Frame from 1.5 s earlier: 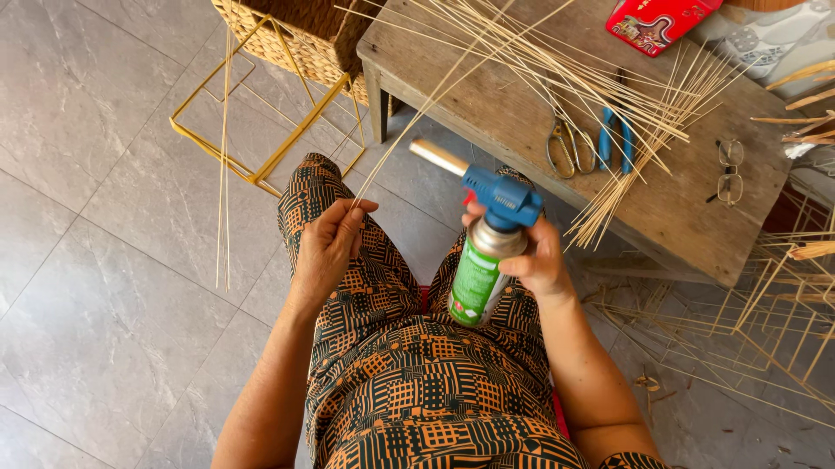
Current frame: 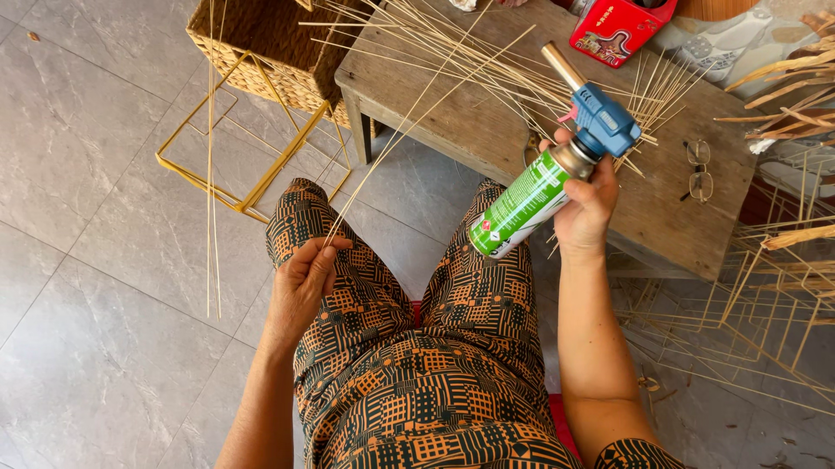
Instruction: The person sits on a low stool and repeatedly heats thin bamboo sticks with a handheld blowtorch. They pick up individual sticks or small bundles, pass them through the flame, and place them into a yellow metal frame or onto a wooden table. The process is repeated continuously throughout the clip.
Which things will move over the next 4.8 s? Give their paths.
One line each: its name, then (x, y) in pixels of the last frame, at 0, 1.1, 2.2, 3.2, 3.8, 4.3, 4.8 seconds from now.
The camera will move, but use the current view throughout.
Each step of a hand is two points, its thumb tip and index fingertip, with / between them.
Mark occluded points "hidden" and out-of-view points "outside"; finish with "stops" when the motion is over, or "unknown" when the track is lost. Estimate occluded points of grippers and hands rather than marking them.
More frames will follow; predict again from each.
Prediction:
blue blowtorch on green gas canister: (564, 167) (609, 276) (567, 241) (510, 250) (500, 250) (504, 253) (488, 252)
few thin bamboo sticks: (402, 130) (470, 110) hidden hidden hidden hidden hidden
few thin bamboo sticks: (211, 156) (211, 156) (211, 156) (287, 151) (292, 161) (349, 151) (375, 148)
left hand: (330, 248)/(348, 244) (435, 111)/(463, 97) (247, 135)/(215, 114) (291, 228)/(298, 210) (299, 223)/(305, 208) (324, 240)/(339, 229) (336, 250)/(347, 235)
right hand: (568, 185)/(580, 125) (620, 305)/(618, 233) (577, 267)/(569, 206) (521, 277)/(512, 206) (510, 275)/(501, 214) (516, 279)/(503, 213) (501, 278)/(482, 213)

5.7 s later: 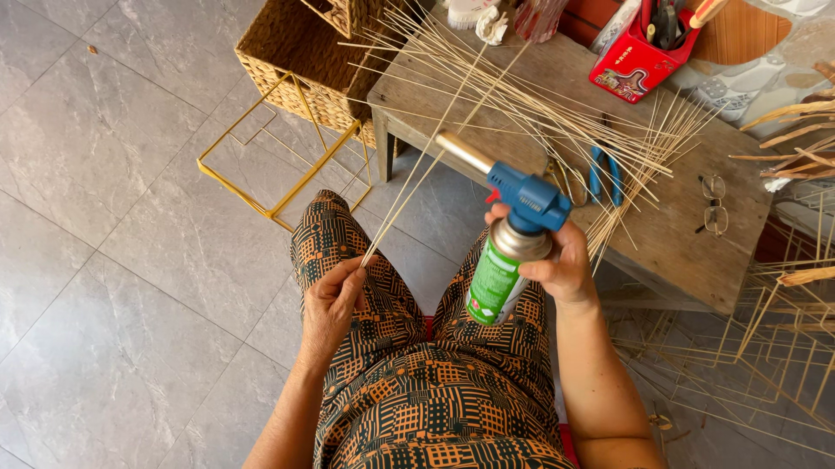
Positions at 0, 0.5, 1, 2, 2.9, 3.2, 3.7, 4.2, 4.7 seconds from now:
blue blowtorch on green gas canister: (517, 242) (524, 237) (550, 212) (529, 238) (476, 289) (516, 240) (571, 192) (565, 193) (524, 247)
few thin bamboo sticks: (420, 169) (411, 167) (418, 166) (409, 168) (388, 176) (405, 168) (431, 164) (429, 168) (407, 148)
left hand: (360, 271)/(372, 258) (356, 266)/(369, 254) (358, 268)/(371, 256) (358, 263)/(370, 252) (358, 243)/(374, 235) (360, 250)/(376, 241) (364, 264)/(379, 257) (363, 266)/(378, 258) (356, 244)/(371, 238)
right hand: (525, 265)/(515, 199) (529, 262)/(522, 197) (556, 238)/(556, 168) (536, 264)/(531, 194) (494, 315)/(467, 256) (523, 266)/(516, 195) (574, 216)/(579, 155) (570, 218)/(576, 146) (534, 274)/(523, 203)

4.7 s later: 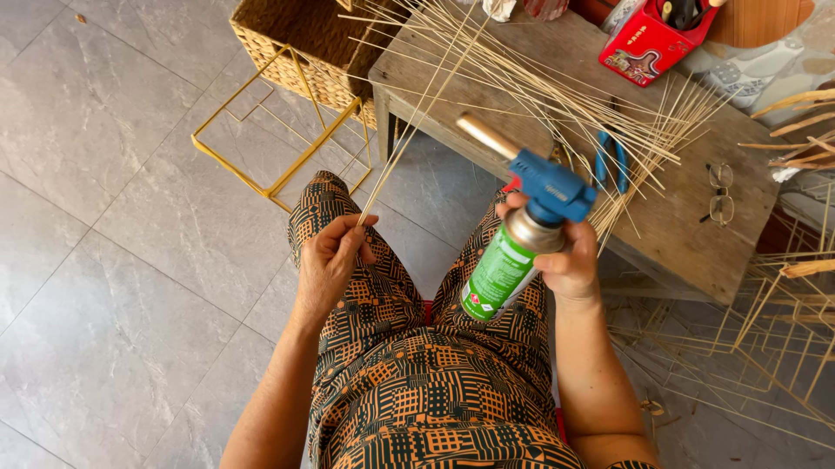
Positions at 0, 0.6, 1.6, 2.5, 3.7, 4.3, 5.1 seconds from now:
blue blowtorch on green gas canister: (530, 232) (530, 219) (506, 218) (492, 266) (579, 154) (558, 195) (580, 181)
few thin bamboo sticks: (411, 128) (167, 120) (422, 210) (411, 141) (445, 141) (435, 139) (433, 138)
left hand: (357, 226)/(373, 220) (308, 137)/(307, 119) (398, 237)/(401, 212) (368, 217)/(385, 219) (368, 240)/(381, 238) (362, 240)/(376, 237) (361, 241)/(375, 239)
right hand: (539, 260)/(530, 187) (548, 246)/(537, 176) (518, 244)/(507, 180) (507, 291)/(482, 231) (583, 180)/(591, 111) (566, 220)/(560, 151) (585, 209)/(586, 140)

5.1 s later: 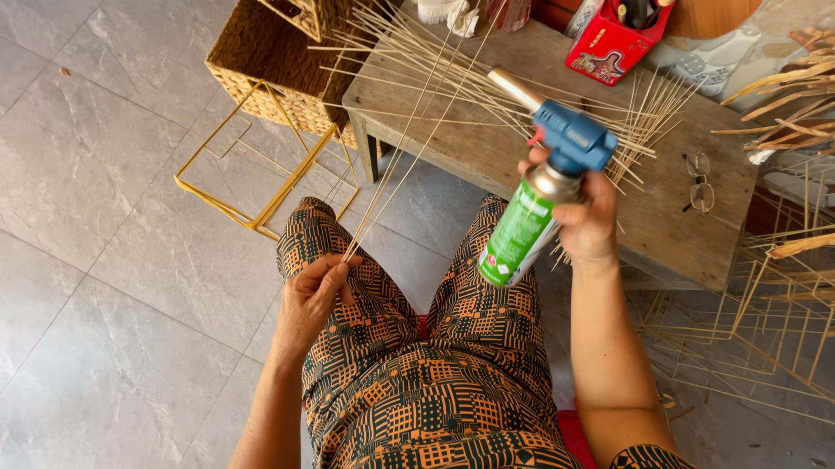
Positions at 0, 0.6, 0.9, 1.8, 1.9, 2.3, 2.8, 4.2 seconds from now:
blue blowtorch on green gas canister: (549, 185) (512, 231) (515, 228) (674, 260) (673, 261) (662, 258) (661, 259) (674, 266)
few thin bamboo sticks: (404, 156) (398, 164) (398, 160) (488, 120) (488, 120) hidden hidden hidden
large bundle of long bamboo sticks: (476, 81) (476, 81) (476, 81) (476, 81) (476, 81) (499, 79) (489, 83) (486, 68)
left hand: (343, 264)/(358, 260) (350, 252)/(364, 251) (346, 252)/(362, 251) (464, 128)/(468, 110) (469, 134)/(478, 90) (487, 122)/(496, 61) (476, 106)/(481, 84) (446, 87)/(428, 84)
right hand: (556, 212)/(551, 144) (525, 253)/(508, 193) (525, 253)/(515, 191) (678, 281)/(697, 230) (679, 281)/(698, 232) (664, 276)/(680, 232) (665, 276)/(683, 232) (675, 289)/(685, 242)

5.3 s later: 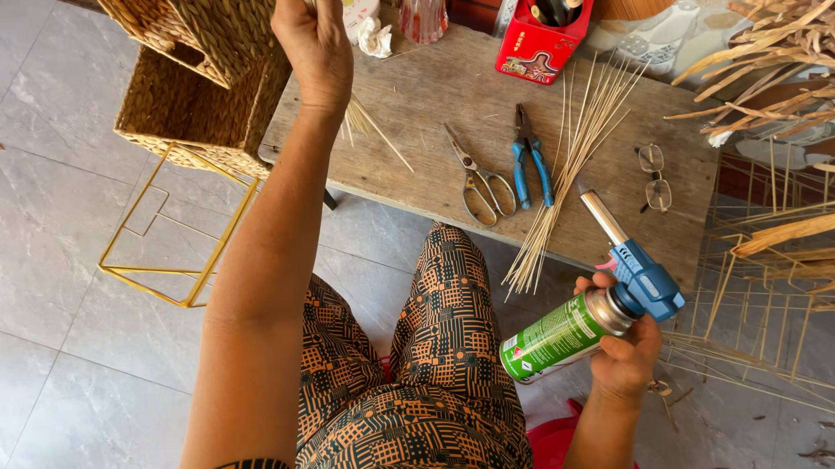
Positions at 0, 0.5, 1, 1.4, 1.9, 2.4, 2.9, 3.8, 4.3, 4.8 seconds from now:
blue blowtorch on green gas canister: (601, 313) (592, 308) (574, 313) (518, 303) (489, 311) (462, 310) (423, 337) (401, 332) (412, 337) (438, 309)
large bundle of long bamboo sticks: (326, 33) (339, 37) (113, 241) (137, 256) (131, 264) (189, 294) (249, 282) (267, 293) (236, 292) (216, 282)
left hand: outside/(327, 11) (352, 5)/(368, 14) (3, 121)/(30, 129) (144, 265)/(146, 270) (137, 272)/(152, 270) (197, 351)/(209, 337) (242, 367)/(250, 349) (246, 380)/(251, 359) (232, 375)/(241, 356) (224, 350)/(235, 336)
right hand: (607, 338)/(616, 275) (600, 335)/(607, 272) (585, 342)/(583, 282) (528, 331)/(522, 272) (499, 340)/(493, 273) (476, 341)/(463, 265) (437, 370)/(419, 280) (416, 359)/(393, 281) (427, 367)/(401, 291) (450, 343)/(435, 258)

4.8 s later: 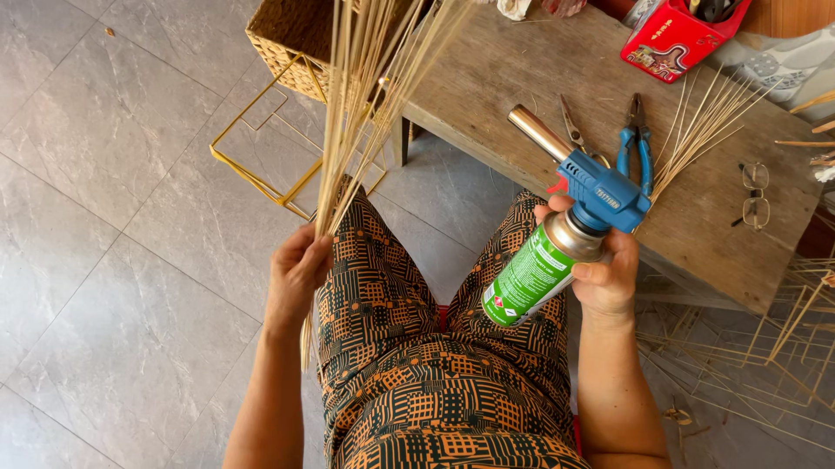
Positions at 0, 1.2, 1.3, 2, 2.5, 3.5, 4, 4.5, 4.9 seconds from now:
blue blowtorch on green gas canister: (568, 236) (549, 257) (565, 240) (556, 248) (571, 240) (688, 273) (754, 326) (742, 328) (744, 329)
large bundle of long bamboo sticks: (337, 176) (380, 173) (379, 175) (331, 172) (260, 168) (280, 135) stops
left hand: (326, 240)/(336, 232) (345, 248)/(354, 247) (343, 252)/(352, 249) (312, 237)/(326, 233) (259, 172)/(265, 160) (293, 160)/(267, 133) (535, 182)/(545, 172) (621, 197)/(644, 180) (600, 179)/(610, 172)
right hand: (576, 267)/(575, 189) (560, 285)/(555, 213) (574, 270)/(570, 201) (565, 279)/(559, 204) (578, 268)/(576, 199) (689, 299)/(711, 241) (752, 349)/(783, 300) (742, 352)/(770, 304) (746, 351)/(769, 306)

